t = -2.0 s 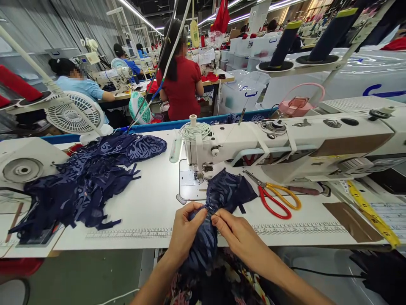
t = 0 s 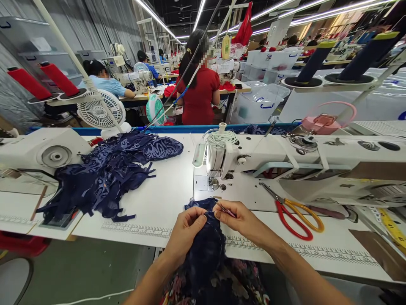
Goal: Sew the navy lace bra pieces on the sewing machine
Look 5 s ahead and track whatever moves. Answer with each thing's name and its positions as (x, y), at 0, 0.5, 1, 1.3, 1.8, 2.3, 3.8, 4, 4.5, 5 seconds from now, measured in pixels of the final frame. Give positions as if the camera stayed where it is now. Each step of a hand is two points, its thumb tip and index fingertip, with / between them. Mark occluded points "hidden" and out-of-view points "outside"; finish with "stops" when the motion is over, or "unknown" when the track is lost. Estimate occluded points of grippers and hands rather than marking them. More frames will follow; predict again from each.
navy lace bra piece: (206, 240) (209, 241) (210, 241) (211, 241) (212, 242) (214, 243) (218, 246) (221, 247) (224, 248) (226, 247)
small pink thread snips: (227, 211) (230, 210) (231, 211) (232, 211) (232, 212) (233, 211) (227, 221) stops
left hand: (209, 214)/(210, 217) (215, 220)/(214, 217) (215, 221)/(214, 218) (215, 221)/(214, 218) (215, 218)/(215, 221) (216, 220)/(216, 222) (217, 217)/(220, 218) (216, 221)/(223, 218) (218, 224)/(228, 218) (218, 224)/(228, 220)
right hand: (213, 210)/(220, 220) (215, 212)/(223, 220) (218, 216)/(224, 221) (217, 216)/(224, 220) (218, 213)/(218, 218) (219, 211)/(223, 217) (227, 224)/(233, 237) (231, 221)/(228, 237) (230, 220)/(235, 240) (232, 221)/(235, 242)

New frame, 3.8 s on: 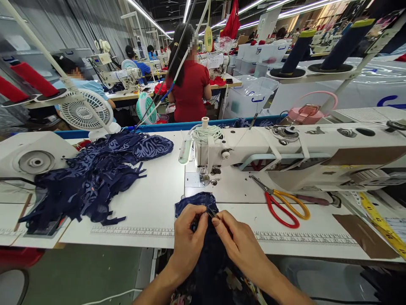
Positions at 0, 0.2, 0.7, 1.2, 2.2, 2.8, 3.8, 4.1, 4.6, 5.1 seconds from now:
navy lace bra piece: (206, 241) (208, 243) (210, 243) (213, 242) (215, 243) (211, 246) (214, 251) (214, 251) (216, 258) (215, 259)
small pink thread snips: (214, 216) (214, 216) (214, 216) (216, 217) (216, 220) (216, 222) (219, 224) (219, 226) (219, 230) (218, 223)
left hand: (204, 213)/(208, 214) (204, 216)/(210, 213) (206, 219)/(214, 213) (206, 219)/(214, 215) (209, 226)/(216, 224) (210, 218)/(211, 222) (212, 220)/(214, 226) (211, 223)/(213, 229) (211, 228)/(213, 235) (211, 221)/(212, 230)
right hand: (214, 219)/(221, 231) (217, 216)/(216, 232) (216, 215)/(222, 234) (218, 216)/(223, 236) (220, 218)/(224, 238) (217, 226)/(220, 234) (219, 228)/(224, 238) (218, 230)/(226, 242) (219, 233)/(227, 248) (220, 224)/(228, 240)

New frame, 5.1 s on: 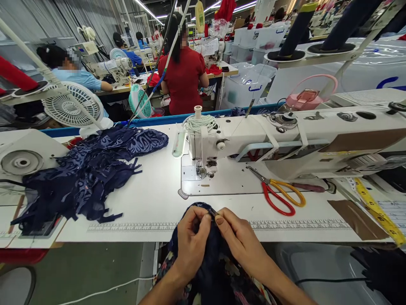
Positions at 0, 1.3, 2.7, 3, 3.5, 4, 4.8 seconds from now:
navy lace bra piece: (211, 251) (217, 251) (216, 257) (220, 266) (220, 263) (222, 262) (225, 261)
small pink thread snips: (214, 215) (216, 220) (231, 228) (231, 213) (223, 219) (223, 224) (223, 225)
left hand: (207, 214)/(208, 223) (210, 219)/(212, 225) (221, 221)/(218, 231) (220, 217)/(218, 228) (219, 217)/(217, 223) (220, 220)/(218, 226) (218, 225)/(219, 234)
right hand: (216, 217)/(224, 232) (217, 223)/(224, 239) (224, 228)/(232, 233) (222, 216)/(228, 226) (223, 224)/(230, 236) (225, 229)/(231, 242) (223, 230)/(233, 245)

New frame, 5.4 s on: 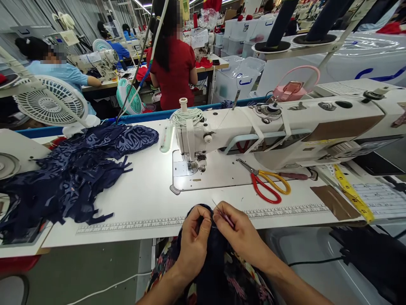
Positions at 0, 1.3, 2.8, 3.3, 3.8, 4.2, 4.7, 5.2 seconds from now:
navy lace bra piece: (214, 254) (213, 252) (209, 234) (211, 233) (213, 238) (209, 243) (205, 243) (204, 245)
small pink thread snips: (224, 216) (218, 214) (232, 196) (230, 195) (228, 195) (224, 205) (217, 213) (218, 212)
left hand: (211, 215)/(209, 224) (212, 215)/(212, 215) unknown
right hand: (214, 215)/(222, 225) (218, 218)/(224, 229) (224, 196)/(226, 208) (223, 196)/(226, 207) (222, 196)/(224, 208) (216, 203)/(219, 211) (217, 216)/(216, 211) (218, 214)/(217, 211)

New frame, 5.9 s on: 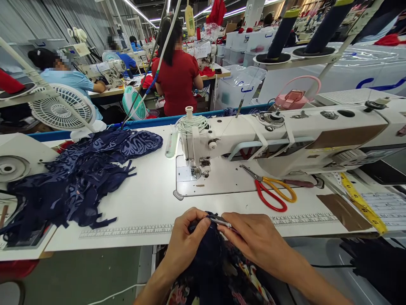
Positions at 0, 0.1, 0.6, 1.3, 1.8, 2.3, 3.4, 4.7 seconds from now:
navy lace bra piece: (208, 254) (208, 255) (209, 258) (210, 258) (210, 259) (210, 263) (209, 257) (215, 259)
small pink thread snips: (221, 222) (222, 222) (219, 224) (223, 227) (220, 228) (220, 231) (229, 227) (234, 219)
left hand: (208, 216)/(210, 225) (209, 217)/(210, 225) (212, 221)/(212, 231) (212, 222)/(214, 231) (215, 226)/(212, 234) (215, 230)/(209, 238) (206, 216)/(213, 221) (206, 219)/(216, 218)
right hand: (224, 226)/(224, 225) (224, 227)/(224, 226) (222, 229)/(226, 231) (225, 232)/(229, 232) (224, 232)/(229, 235) (223, 235)/(228, 238) (220, 224)/(221, 229) (222, 221)/(226, 227)

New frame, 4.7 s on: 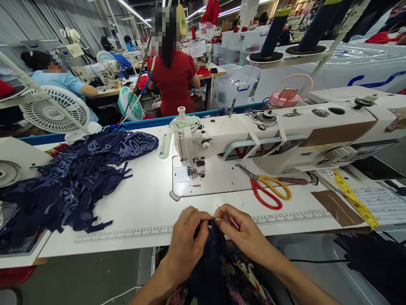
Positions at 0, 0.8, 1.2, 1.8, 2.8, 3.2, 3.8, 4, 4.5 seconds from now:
navy lace bra piece: (211, 259) (202, 254) (205, 226) (200, 212) (206, 211) (206, 211) (208, 231) (208, 226) (199, 239)
small pink thread snips: (229, 219) (216, 221) (232, 208) (214, 210) hidden hidden (218, 208) (226, 199) (235, 282)
left hand: (202, 220)/(211, 218) (200, 203)/(203, 207) (199, 208)/(199, 214) (201, 199)/(201, 201) (200, 206)/(201, 210) (200, 207)/(202, 213) (204, 208)/(203, 215) (198, 206)/(195, 213) (190, 204)/(196, 204)
right hand: (217, 222)/(221, 227) (200, 227)/(212, 225) (216, 210)/(224, 214) (209, 211)/(214, 219) (206, 207)/(214, 222) (208, 205)/(210, 222) (216, 207)/(210, 205) (215, 199)/(223, 209) (234, 260)/(208, 252)

